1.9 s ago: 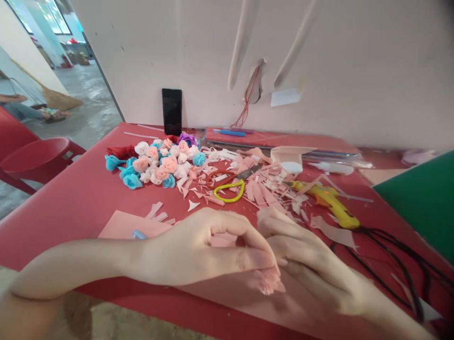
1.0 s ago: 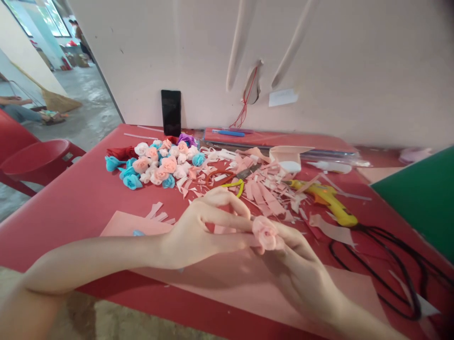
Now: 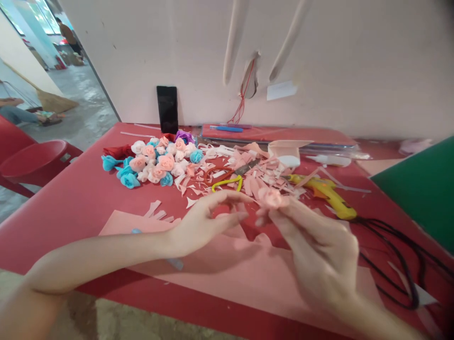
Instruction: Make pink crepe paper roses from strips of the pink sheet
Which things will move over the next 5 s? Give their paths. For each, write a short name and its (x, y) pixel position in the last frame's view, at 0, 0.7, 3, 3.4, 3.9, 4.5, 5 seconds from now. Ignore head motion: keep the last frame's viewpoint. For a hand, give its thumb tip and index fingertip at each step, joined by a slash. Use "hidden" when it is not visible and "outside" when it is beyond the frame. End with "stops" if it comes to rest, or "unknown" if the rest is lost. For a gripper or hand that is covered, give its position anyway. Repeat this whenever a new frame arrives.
pink crepe paper rose: (272, 198) (260, 184) (261, 203) (269, 192) (306, 182) (275, 218) (274, 233)
left hand: (244, 217)/(255, 212) (266, 241)/(263, 240) (259, 235)/(262, 239) (261, 218)/(265, 230) (241, 201)/(245, 203) (278, 227)/(272, 241) (291, 242)/(267, 254)
right hand: (269, 212)/(263, 230) (258, 191)/(261, 206) (272, 198)/(256, 211) (278, 194)/(266, 209) (294, 193)/(285, 206) (280, 240)/(279, 269) (267, 247)/(261, 271)

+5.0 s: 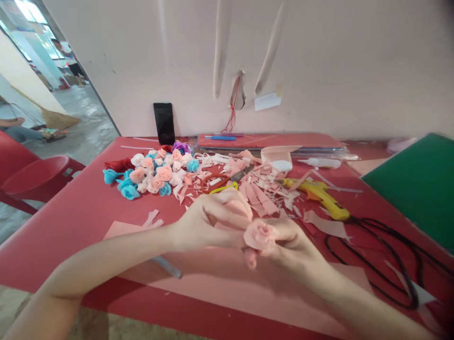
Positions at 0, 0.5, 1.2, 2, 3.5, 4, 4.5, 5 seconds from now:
pink crepe paper rose: (260, 235) (270, 250) (283, 251) (281, 240) (264, 230) (261, 222) (266, 212) (264, 214)
pink crepe paper petal: (240, 203) (236, 219) (243, 213) (268, 220) (257, 212) (251, 210) (252, 212) (252, 225)
left hand: (271, 241)/(255, 256) (262, 239)/(268, 242) (256, 213)/(256, 219) (261, 230)/(297, 233) (264, 234)/(280, 232) (264, 233)/(280, 235) (246, 214)/(266, 232) (265, 224)/(267, 229)
right hand: (255, 248)/(252, 273) (260, 237)/(251, 244) (262, 233)/(248, 237) (270, 224)/(271, 249) (267, 220)/(268, 233) (266, 220)/(263, 233) (260, 224)/(262, 239) (253, 232)/(257, 251)

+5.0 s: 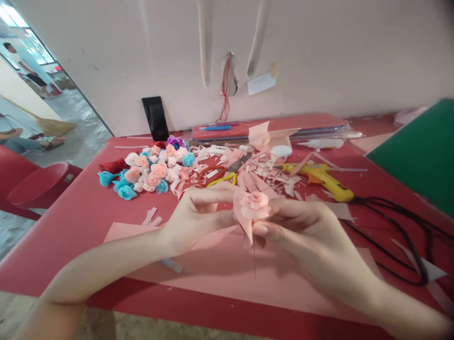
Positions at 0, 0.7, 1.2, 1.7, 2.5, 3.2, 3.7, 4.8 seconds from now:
pink crepe paper rose: (255, 203) (243, 199) (235, 219) (246, 205) (245, 202) (250, 210) (255, 205) (255, 205)
pink crepe paper petal: (243, 216) (242, 214) (238, 231) (247, 220) (245, 216) (252, 226) (260, 221) (254, 224)
left hand: (255, 214)/(258, 219) (246, 208)/(243, 198) (238, 230)/(259, 186) (244, 212)/(246, 188) (252, 230)/(221, 190) (249, 224)/(225, 193) (244, 215)/(245, 228) (235, 196)/(235, 205)
right hand: (244, 224)/(250, 243) (258, 216)/(251, 228) (264, 225)/(252, 237) (256, 225)/(246, 240) (244, 224)/(239, 239) (256, 221)/(244, 234) (256, 221)/(252, 245) (255, 225)/(253, 246)

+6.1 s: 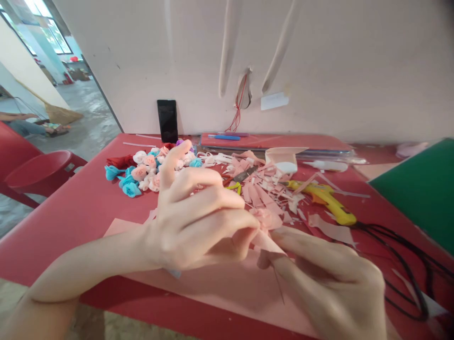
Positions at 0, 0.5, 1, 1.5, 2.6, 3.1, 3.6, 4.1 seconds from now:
pink crepe paper rose: (267, 220) (266, 223) (265, 224) (266, 221) (268, 225) (263, 234) (259, 242) (256, 238)
pink crepe paper petal: (267, 243) (267, 245) (265, 245) (269, 245) (270, 251) (267, 253) (264, 255) (260, 257)
left hand: (245, 211)/(243, 223) (253, 215)/(247, 224) (246, 215)/(241, 222) (254, 222)/(240, 230) (261, 221)/(247, 225) (256, 226)/(254, 226) (263, 243)/(281, 230) (256, 243)/(278, 229)
right hand: (269, 247)/(262, 257) (273, 244)/(259, 244) (268, 243)/(256, 244) (272, 245)/(259, 245) (273, 240)/(266, 252) (271, 244)/(271, 273) (277, 244)/(271, 258) (281, 247)/(274, 274)

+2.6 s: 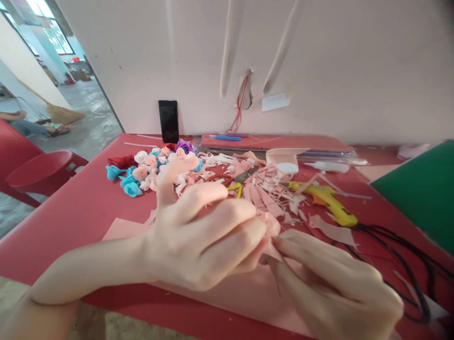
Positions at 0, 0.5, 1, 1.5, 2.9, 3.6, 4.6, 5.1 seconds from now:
pink crepe paper rose: (269, 226) (265, 234) (261, 243) (258, 239) (243, 249) (249, 231) (242, 240) (236, 247)
pink crepe paper petal: (272, 251) (268, 253) (265, 255) (261, 257) (255, 263) hidden hidden hidden
left hand: (262, 221)/(249, 226) (258, 226)/(255, 226) (264, 243)/(283, 230) (258, 243)/(280, 229) (246, 245)/(283, 266) (256, 239)/(282, 218) (251, 252)/(276, 237) (250, 255)/(242, 255)
right hand: (274, 241)/(267, 252) (273, 244)/(272, 274) (278, 244)/(273, 259) (282, 247)/(275, 274) (253, 249)/(255, 268) (275, 238)/(267, 249) (252, 251)/(256, 261) (242, 253)/(258, 271)

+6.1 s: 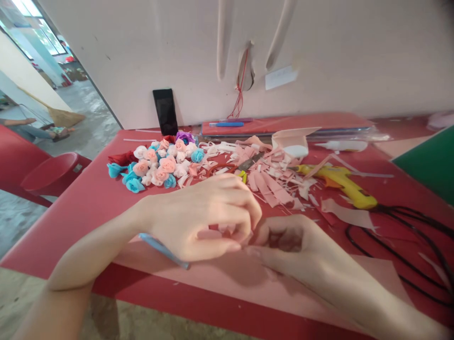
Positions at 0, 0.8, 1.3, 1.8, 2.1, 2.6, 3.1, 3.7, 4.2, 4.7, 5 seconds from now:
pink crepe paper rose: (234, 236) (259, 217) (259, 217) (262, 215) (261, 213) (257, 247) (272, 258) (278, 252) (281, 253) (275, 258) (274, 253)
left hand: (232, 232)/(234, 247) (268, 219)/(248, 220) (260, 223)/(248, 226) (254, 216)/(251, 226) (251, 214)/(260, 224) (254, 220)/(257, 241) (274, 241)/(273, 255) (277, 223)/(282, 251) (289, 258)/(292, 268) (271, 253)/(284, 269) (281, 265)/(284, 264)
right hand: (239, 247)/(256, 264) (288, 236)/(281, 253) (274, 236)/(285, 264) (285, 238)/(290, 264) (278, 236)/(285, 264) (262, 242)/(254, 253) (271, 241)/(267, 261) (277, 240)/(274, 256) (276, 240)/(265, 252) (274, 245)/(263, 261) (273, 242)/(264, 256)

